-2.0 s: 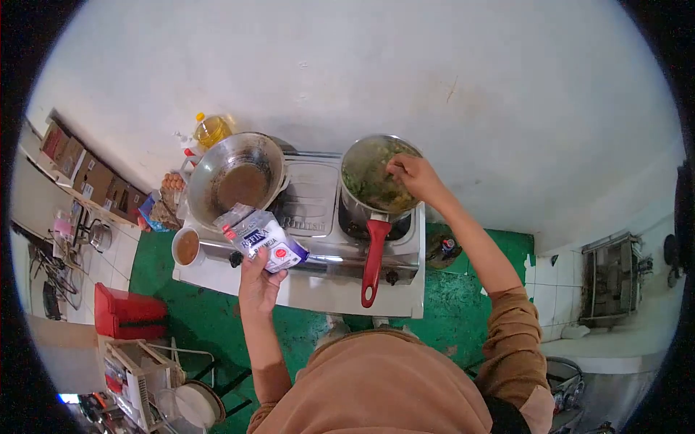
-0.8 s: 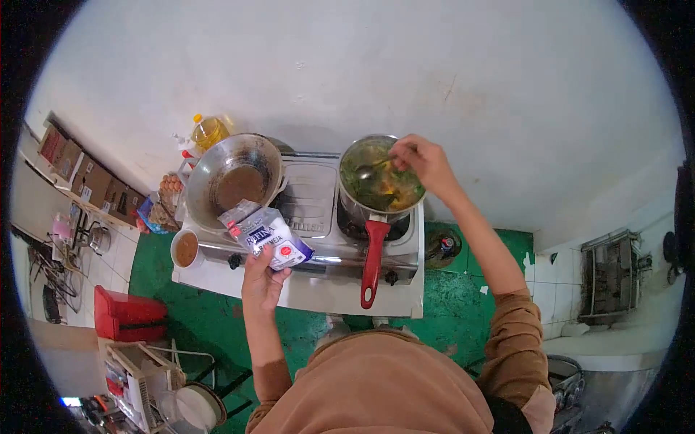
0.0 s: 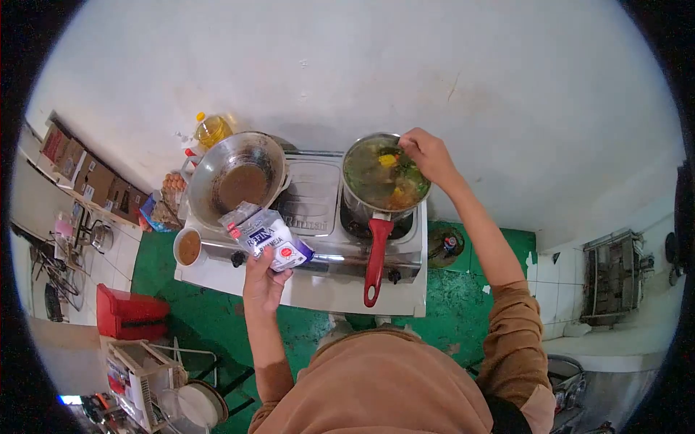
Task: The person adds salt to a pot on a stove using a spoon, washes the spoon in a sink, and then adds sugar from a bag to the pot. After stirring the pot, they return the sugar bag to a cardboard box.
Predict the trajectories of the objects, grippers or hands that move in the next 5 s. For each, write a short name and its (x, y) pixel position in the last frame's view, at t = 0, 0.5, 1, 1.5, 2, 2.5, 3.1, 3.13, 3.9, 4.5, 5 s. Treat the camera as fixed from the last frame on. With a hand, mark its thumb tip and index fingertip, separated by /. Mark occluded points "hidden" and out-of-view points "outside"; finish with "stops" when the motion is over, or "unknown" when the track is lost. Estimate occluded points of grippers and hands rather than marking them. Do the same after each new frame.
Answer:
white and purple salt bag: (267, 237) (265, 240) (259, 243) (253, 247) (250, 244) (255, 245) (240, 276) (239, 280) (268, 311) (291, 224) (299, 213)
long metal spoon: (400, 152) (415, 158) (405, 165) (399, 143) (407, 171) (402, 173) (429, 182) (429, 183) (426, 204) (462, 271) (462, 271)
left hand: (265, 246)/(267, 236) (263, 247)/(265, 239) (265, 251)/(269, 243) (267, 252)/(271, 244) (264, 253)/(266, 242) (258, 251)/(265, 242) (244, 272)/(253, 262) (244, 273)/(253, 264) (270, 300)/(280, 292) (302, 227)/(303, 220) (310, 217)/(297, 211)
right hand: (406, 143)/(406, 141) (417, 147)/(414, 152) (408, 155)/(410, 156) (408, 137)/(408, 138) (412, 155)/(413, 161) (411, 171)/(409, 168) (474, 183)/(467, 182) (474, 182)/(466, 181) (449, 221)/(444, 214) (501, 327)/(495, 311) (499, 327)/(493, 312)

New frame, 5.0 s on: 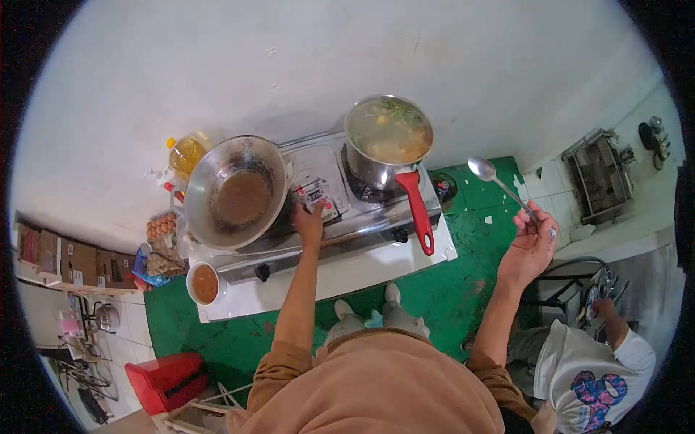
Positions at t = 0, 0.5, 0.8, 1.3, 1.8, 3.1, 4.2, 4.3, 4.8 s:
white and purple salt bag: (315, 199) (319, 198) (318, 198) (318, 198) (319, 199) (389, 200) hidden hidden hidden
long metal spoon: (504, 188) (497, 183) (482, 188) (452, 185) (456, 189) (532, 240) (593, 174) (597, 171) (611, 165)
left hand: (322, 200)/(306, 201) (321, 195)/(302, 190) (318, 196)/(299, 194) (315, 198)/(297, 193) (314, 201)/(293, 198) (510, 272)/(506, 271) (593, 176)/(593, 181) (597, 174)/(598, 178) (610, 166)/(611, 169)
right hand: (552, 221)/(542, 211) (546, 213)/(535, 205) (536, 211)/(524, 204) (509, 203)/(499, 199) (510, 207)/(500, 203) (545, 262)/(542, 258) (605, 224)/(604, 224) (608, 220)/(607, 220) (628, 180)/(628, 180)

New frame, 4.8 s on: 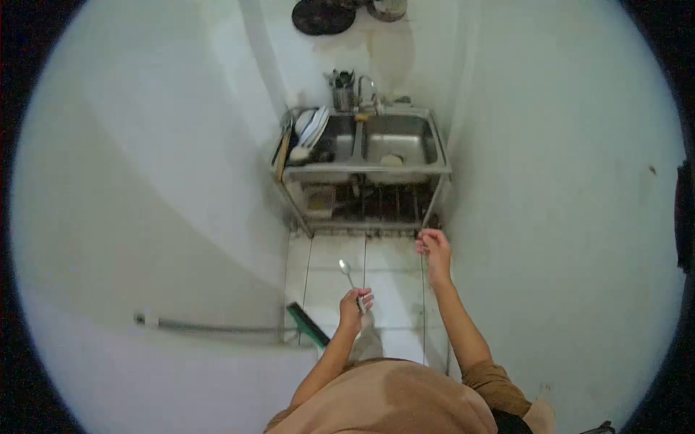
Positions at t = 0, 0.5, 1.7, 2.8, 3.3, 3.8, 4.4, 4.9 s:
long metal spoon: (352, 282) (377, 152) (391, 151) (384, 153) (400, 114) (370, 54) (338, 64) hidden
left hand: (354, 289)/(365, 291) (378, 152)/(383, 154) (391, 155)/(395, 153) (386, 159)/(385, 161) (394, 144)/(392, 148) (379, 156)/(380, 161) (377, 147)/(376, 151) (378, 150)/(377, 153)
right hand: (426, 234)/(424, 232) (414, 108)/(412, 108) (380, 175)/(382, 173) (385, 144)/(384, 145) (395, 113)/(396, 115) (371, 40)/(374, 44) (340, 55)/(338, 55) (343, 71)/(340, 70)

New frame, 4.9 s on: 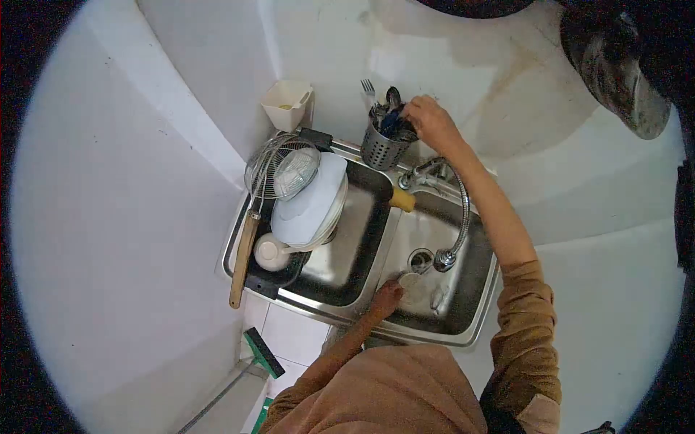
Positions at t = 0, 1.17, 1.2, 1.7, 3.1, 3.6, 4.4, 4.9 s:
metal tablespoon: (400, 115) (463, 284) (463, 287) (398, 306) outside outside outside outside
left hand: (402, 291)/(399, 289) (451, 309)/(447, 300) (453, 314)/(450, 307) (391, 325)/(385, 325) outside outside outside outside
right hand: (413, 118)/(406, 113) (493, 258)/(488, 253) (491, 260)/(484, 258) (455, 161)/(444, 167) outside outside outside outside

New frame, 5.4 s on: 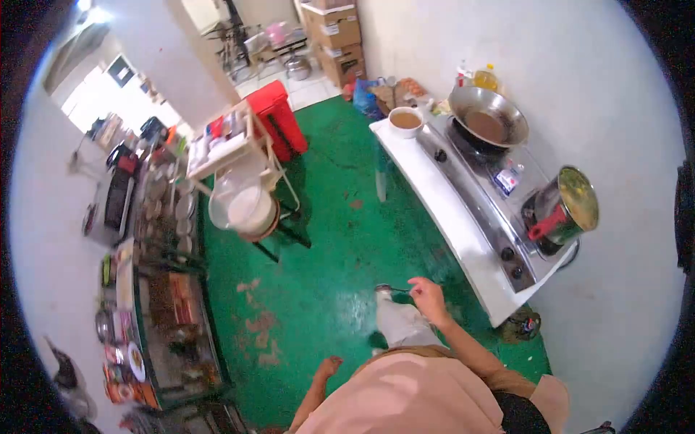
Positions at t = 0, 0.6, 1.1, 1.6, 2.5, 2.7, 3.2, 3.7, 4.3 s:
metal tablespoon: (397, 290) (283, 187) hidden hidden (252, 236) hidden hidden hidden hidden
white plate of fried food: (136, 361) (136, 361) (136, 361) (136, 358) (202, 213) (239, 167) (246, 91) (250, 79) (262, 83)
left hand: (343, 361)/(340, 358) (240, 315)/(245, 316) (148, 364)/(151, 362) (150, 365)/(151, 366) (213, 251)/(215, 251) (249, 210)/(251, 209) (255, 126)/(254, 127) (255, 107)/(254, 108) (268, 114)/(268, 115)
right hand: (413, 291)/(411, 283) (277, 184)/(286, 189) (187, 281)/(192, 280) (167, 275)/(174, 274) (246, 210)/(247, 216) (290, 182)/(292, 186) (308, 120)/(311, 127) (304, 85)/(306, 91) (312, 78)/(315, 83)

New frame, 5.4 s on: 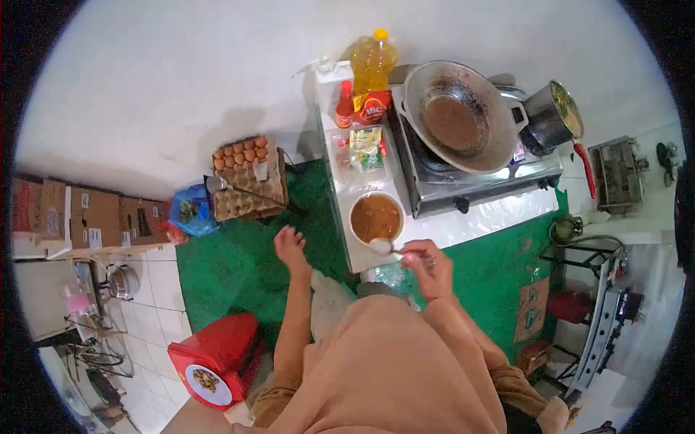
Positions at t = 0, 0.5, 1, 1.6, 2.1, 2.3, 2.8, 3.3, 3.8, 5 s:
metal tablespoon: (393, 251) (393, 187) (407, 187) (502, 271) (568, 313) (570, 289) (599, 207) (623, 186) (647, 184) (625, 176)
green and yellow seasoning sachet: (366, 149) (366, 149) (366, 127) (476, 259) (547, 300) (551, 283) (581, 201) (587, 179) (593, 171) (587, 169)
left hand: (290, 229)/(286, 227) (359, 140)/(363, 127) (352, 134)/(359, 128) (471, 260)/(486, 266) (547, 300)/(555, 304) (550, 280)/(559, 282) (582, 225)/(581, 176) (588, 180)/(597, 161) (592, 170)/(600, 152) (584, 165)/(594, 150)
right hand: (407, 255)/(405, 251) (394, 188)/(397, 183) (399, 181)/(405, 164) (491, 277)/(488, 268) (552, 314)/(554, 307) (560, 284)/(563, 277) (598, 205)/(597, 202) (622, 183)/(620, 182) (660, 193)/(655, 189) (628, 178)/(627, 171)

